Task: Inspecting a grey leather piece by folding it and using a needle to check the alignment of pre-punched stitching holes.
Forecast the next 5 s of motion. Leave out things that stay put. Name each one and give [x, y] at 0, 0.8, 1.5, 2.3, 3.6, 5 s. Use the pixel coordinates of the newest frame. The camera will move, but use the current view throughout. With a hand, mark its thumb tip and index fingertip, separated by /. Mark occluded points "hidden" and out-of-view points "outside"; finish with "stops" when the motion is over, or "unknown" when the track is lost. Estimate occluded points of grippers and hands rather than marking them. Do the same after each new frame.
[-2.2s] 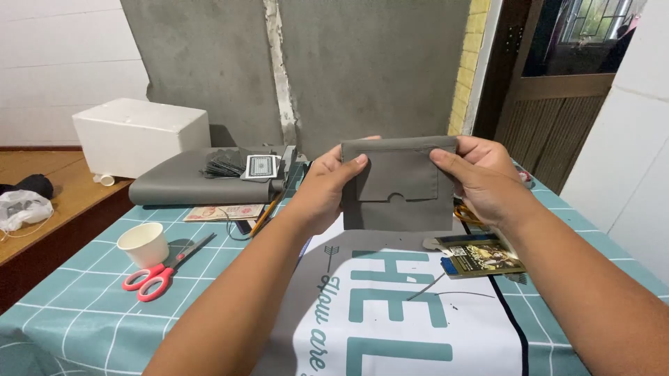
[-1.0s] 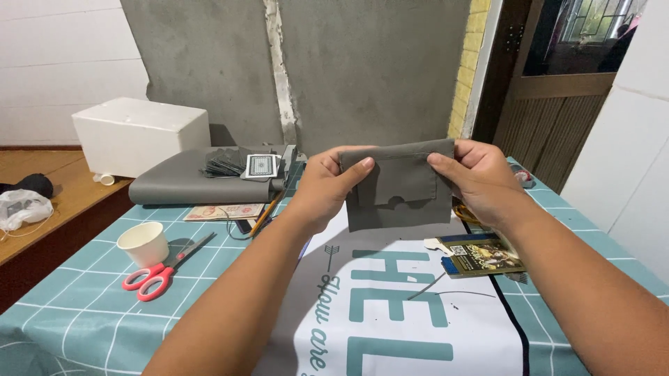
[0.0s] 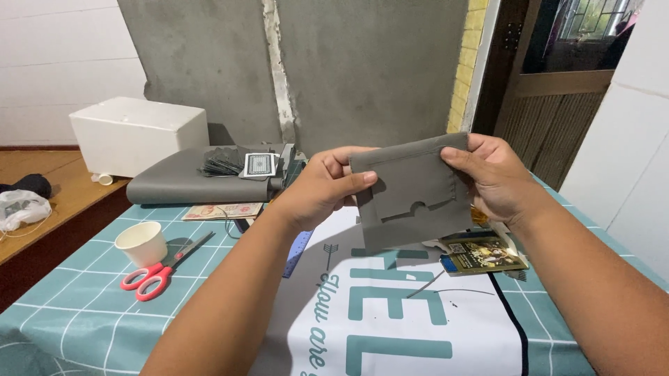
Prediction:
grey leather piece with stitched pocket: [412, 192] [411, 183] [404, 186] [386, 145] [411, 126] [404, 123]
left hand: [380, 177]/[386, 153] [373, 156]/[380, 141] [369, 157]/[378, 145] [339, 145]/[345, 136] [399, 184]/[393, 175] [365, 154]/[375, 155]
right hand: [439, 151]/[435, 150] [437, 145]/[439, 145] [431, 147]/[427, 158] [453, 148]/[430, 167] [409, 173]/[412, 170] [401, 176]/[406, 177]

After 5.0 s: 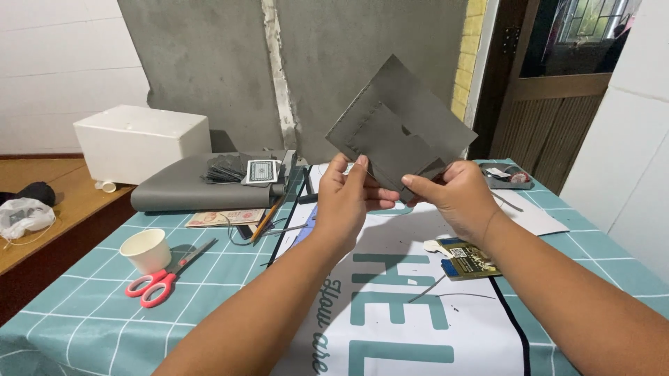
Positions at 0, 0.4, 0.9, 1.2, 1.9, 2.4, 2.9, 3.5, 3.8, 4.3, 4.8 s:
grey leather piece with stitched pocket: [401, 128] [403, 129] [405, 138] [402, 127] [388, 142] [395, 146] [396, 164] [402, 182] [400, 187] [404, 209] [407, 190]
left hand: [363, 159]/[373, 160] [363, 158]/[373, 160] [363, 164]/[371, 164] [355, 156]/[364, 153] [377, 171]/[383, 160] [344, 149]/[361, 165] [364, 159]/[354, 125] [384, 177]/[386, 170] [382, 186]/[391, 172] [381, 217]/[406, 182] [382, 213]/[400, 152]
right hand: [399, 181]/[404, 182] [401, 181]/[402, 170] [437, 153]/[444, 160] [439, 146]/[448, 158] [432, 158]/[432, 165] [433, 156]/[435, 162] [433, 167]/[431, 169] [433, 168]/[429, 165] [428, 174]/[424, 170] [427, 183]/[425, 178] [428, 166]/[423, 165]

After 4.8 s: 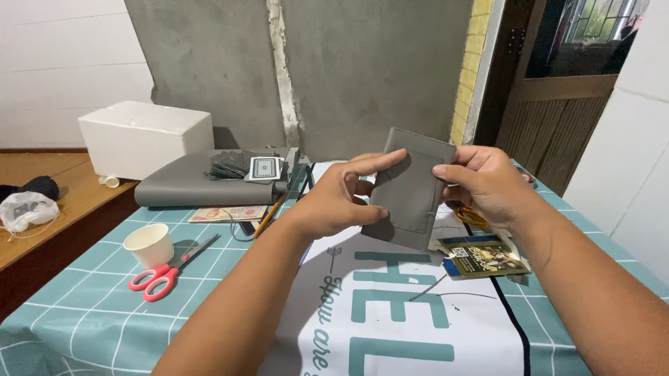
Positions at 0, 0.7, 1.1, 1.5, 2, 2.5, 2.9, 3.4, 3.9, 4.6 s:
grey leather piece with stitched pocket: [411, 190] [423, 193] [426, 197] [432, 196] [438, 202] [425, 178] [430, 135] [400, 141] [389, 140] [406, 179]
left hand: [385, 213]/[404, 152] [392, 217]/[388, 140] [376, 194]/[389, 142] [369, 191]/[397, 140] [371, 197]/[411, 140] [373, 171]/[377, 130] [397, 180]/[398, 180] [394, 175]/[396, 175] [392, 174]/[384, 172] [356, 148]/[373, 179]
right hand: [431, 167]/[427, 166] [442, 162]/[441, 165] [442, 165]/[443, 171] [441, 166]/[439, 173] [434, 169]/[437, 181] [445, 155]/[446, 163] [473, 131]/[469, 139] [447, 146]/[441, 148] [434, 160]/[437, 161] [453, 161]/[449, 163]

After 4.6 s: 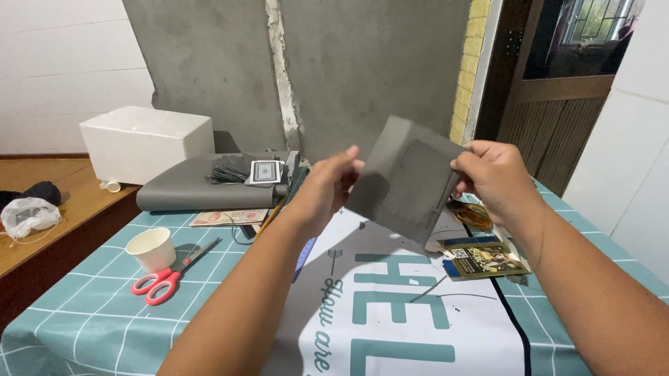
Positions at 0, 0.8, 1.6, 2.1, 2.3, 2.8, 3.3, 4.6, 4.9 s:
grey leather piece with stitched pocket: [406, 181] [391, 192] [381, 178] [366, 162] [372, 164] [376, 166] [356, 154] stops
left hand: [355, 150]/[373, 181] [398, 182]/[383, 171] [383, 165]/[363, 166] [368, 153]/[354, 153] [373, 160]/[362, 156] [380, 158]/[352, 161] [367, 145]/[348, 141] [358, 139]/[331, 149] [364, 138]/[342, 141]
right hand: [452, 163]/[448, 164] [425, 171]/[426, 175] [441, 162]/[427, 155] [416, 164]/[415, 165] [410, 166]/[409, 164] [410, 159]/[409, 157] [411, 177]/[409, 177] [413, 176]/[411, 187] [410, 180]/[404, 188]

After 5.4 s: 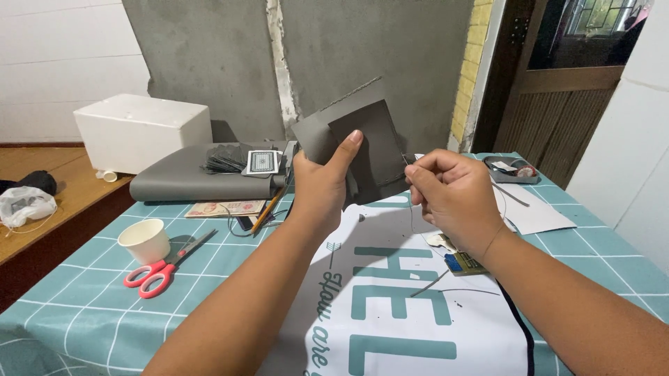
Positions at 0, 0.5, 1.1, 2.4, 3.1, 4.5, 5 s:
grey leather piece with stitched pocket: [358, 144] [357, 144] [362, 137] [386, 151] [370, 140] [338, 157] [341, 156]
sewing needle with thread: [406, 161] [405, 161] [402, 165] [403, 174] [400, 172] hidden [387, 164]
left hand: [361, 132]/[342, 134] [362, 131]/[345, 136] [373, 141]/[365, 150] [390, 167]/[377, 182] [370, 146]/[360, 169] [342, 144]/[320, 165] [345, 150]/[330, 154]
right hand: [409, 168]/[404, 179] [409, 171]/[403, 180] [406, 176]/[404, 180] [401, 178]/[399, 183] [406, 178]/[402, 187] outside/[321, 295] [398, 166]/[406, 171]

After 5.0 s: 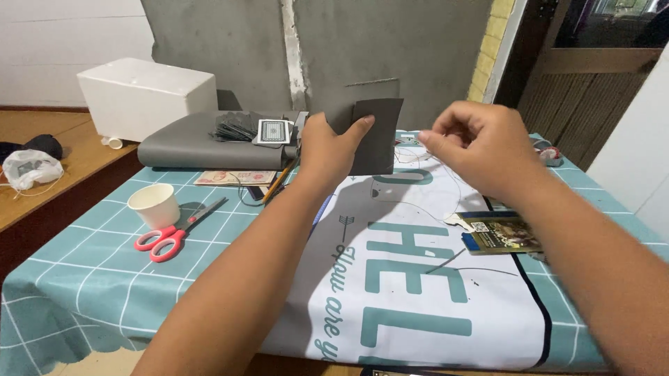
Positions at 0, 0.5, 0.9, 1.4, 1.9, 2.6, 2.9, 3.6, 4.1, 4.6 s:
grey leather piece with stitched pocket: [361, 127] [384, 127] [384, 121] [383, 119] [404, 109] [440, 133] [453, 125] [454, 126] [385, 123] [379, 118]
sewing needle with thread: [412, 137] [410, 150] [424, 143] [417, 154] hidden hidden hidden hidden [429, 130] [426, 133]
left hand: [366, 121]/[348, 124] [389, 123]/[382, 131] [388, 120]/[381, 132] [384, 118]/[380, 134] [404, 127]/[404, 127] [421, 164]/[437, 157] [433, 159]/[444, 155] [446, 162]/[451, 157] [402, 105]/[367, 128] [397, 126]/[361, 135]
right hand: [424, 139]/[432, 145] [417, 154]/[421, 159] [436, 146]/[440, 146] [423, 163]/[417, 163] [426, 148]/[427, 141] [435, 154]/[436, 158] [434, 151]/[436, 154] [421, 142]/[424, 141] [434, 142]/[432, 139] [429, 143]/[427, 137]

